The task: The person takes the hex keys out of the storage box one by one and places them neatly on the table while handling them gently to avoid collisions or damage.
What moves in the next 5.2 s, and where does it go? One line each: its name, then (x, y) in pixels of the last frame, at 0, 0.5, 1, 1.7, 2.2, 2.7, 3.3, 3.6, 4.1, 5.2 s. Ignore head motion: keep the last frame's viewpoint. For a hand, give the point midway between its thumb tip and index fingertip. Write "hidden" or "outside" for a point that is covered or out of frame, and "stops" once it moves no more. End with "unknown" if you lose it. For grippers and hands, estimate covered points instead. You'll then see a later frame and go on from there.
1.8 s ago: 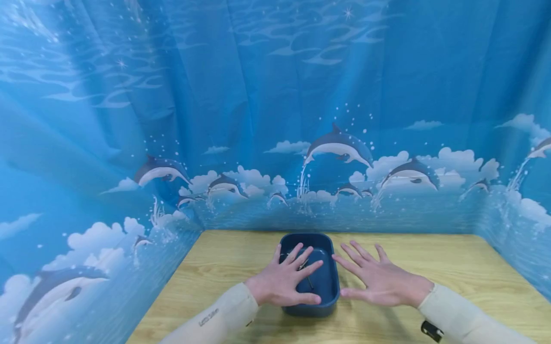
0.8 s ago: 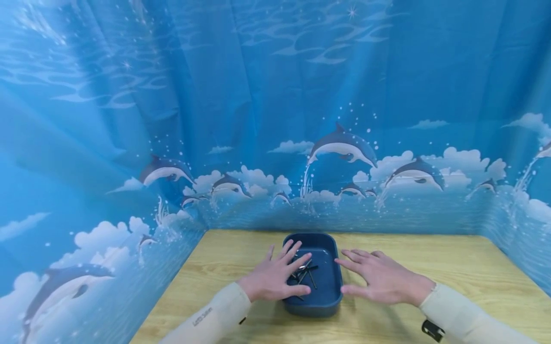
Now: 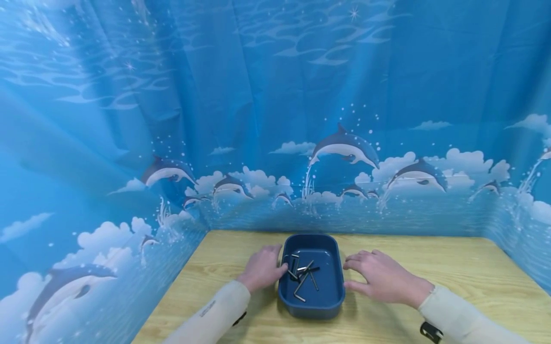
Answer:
black hex key: (307, 271) (307, 271) (307, 271) (307, 271) hidden hidden (302, 268) (312, 266) (325, 260) (357, 269)
right hand: (342, 277) (331, 273) (309, 269) (300, 267) (299, 272) (297, 271) (303, 268) (307, 266) (320, 257) (357, 263)

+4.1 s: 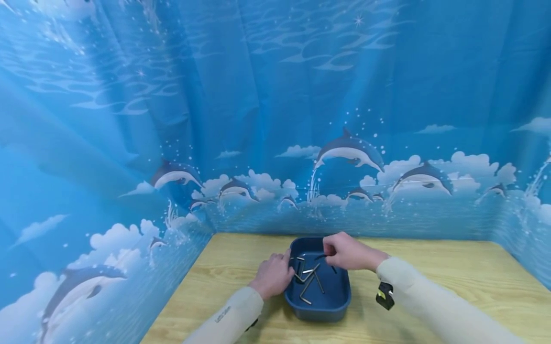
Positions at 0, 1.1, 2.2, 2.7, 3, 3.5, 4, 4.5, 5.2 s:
black hex key: (331, 262) (363, 272) (365, 281) stops
right hand: (326, 259) (363, 266) (366, 278) (366, 279) (367, 278) (365, 276) (354, 262) (328, 259) (303, 275)

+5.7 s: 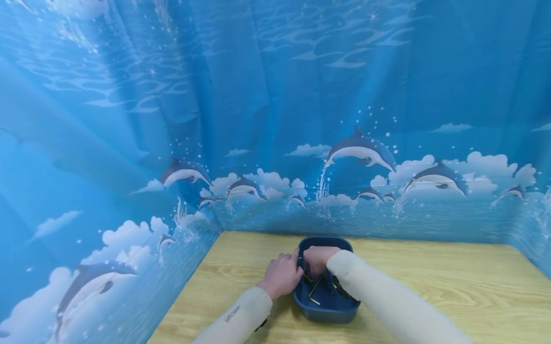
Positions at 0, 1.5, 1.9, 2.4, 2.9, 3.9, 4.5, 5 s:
silver hex key: hidden (309, 279) (312, 272) (322, 265) (340, 263) (374, 273) (387, 279) (389, 284)
right hand: (312, 278) (310, 280) (311, 271) (320, 260) (336, 254) (370, 263) (380, 269) (385, 275)

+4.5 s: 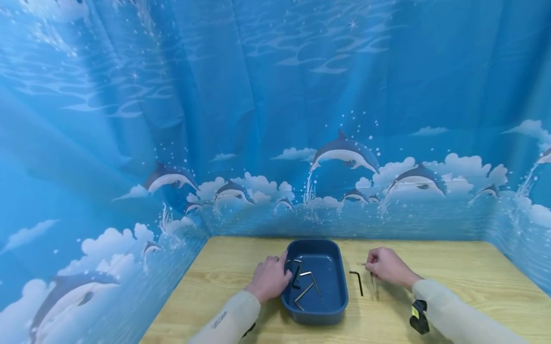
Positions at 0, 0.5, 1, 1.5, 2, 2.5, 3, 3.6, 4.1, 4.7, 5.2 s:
right hand: (366, 269) (371, 274) (371, 276) (370, 275) (369, 274) (362, 265) (333, 255) (317, 263) (310, 267) stops

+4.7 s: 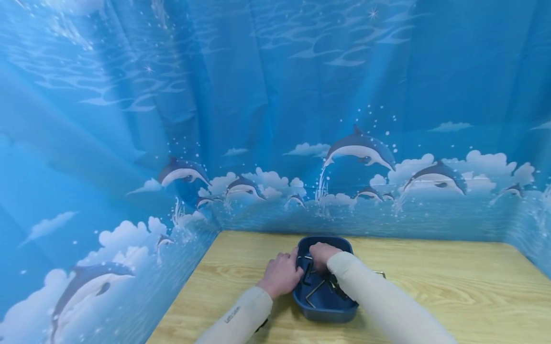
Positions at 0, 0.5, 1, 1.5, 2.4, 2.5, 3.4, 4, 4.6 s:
silver hex key: (327, 280) (329, 278) (330, 268) (334, 260) (354, 260) (358, 261) (394, 279) (404, 287) (402, 286)
right hand: (317, 267) (317, 265) (319, 257) (327, 252) (351, 252) (355, 252) (391, 270) (398, 276) (397, 276)

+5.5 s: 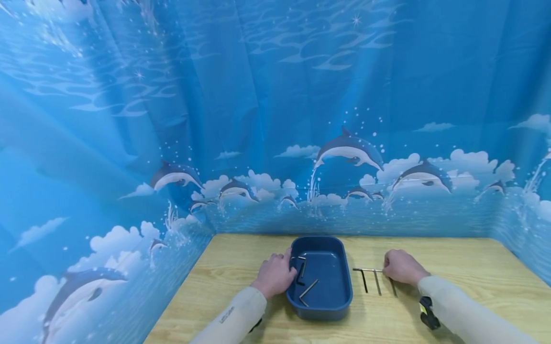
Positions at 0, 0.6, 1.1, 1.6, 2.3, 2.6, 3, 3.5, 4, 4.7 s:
silver hex key: (297, 258) (297, 258) (297, 258) (297, 258) hidden hidden hidden (304, 260) (318, 262) (335, 259)
right hand: (386, 272) (355, 258) (325, 253) (310, 252) (302, 257) (300, 257) (301, 259) (304, 257) (310, 251) (330, 249)

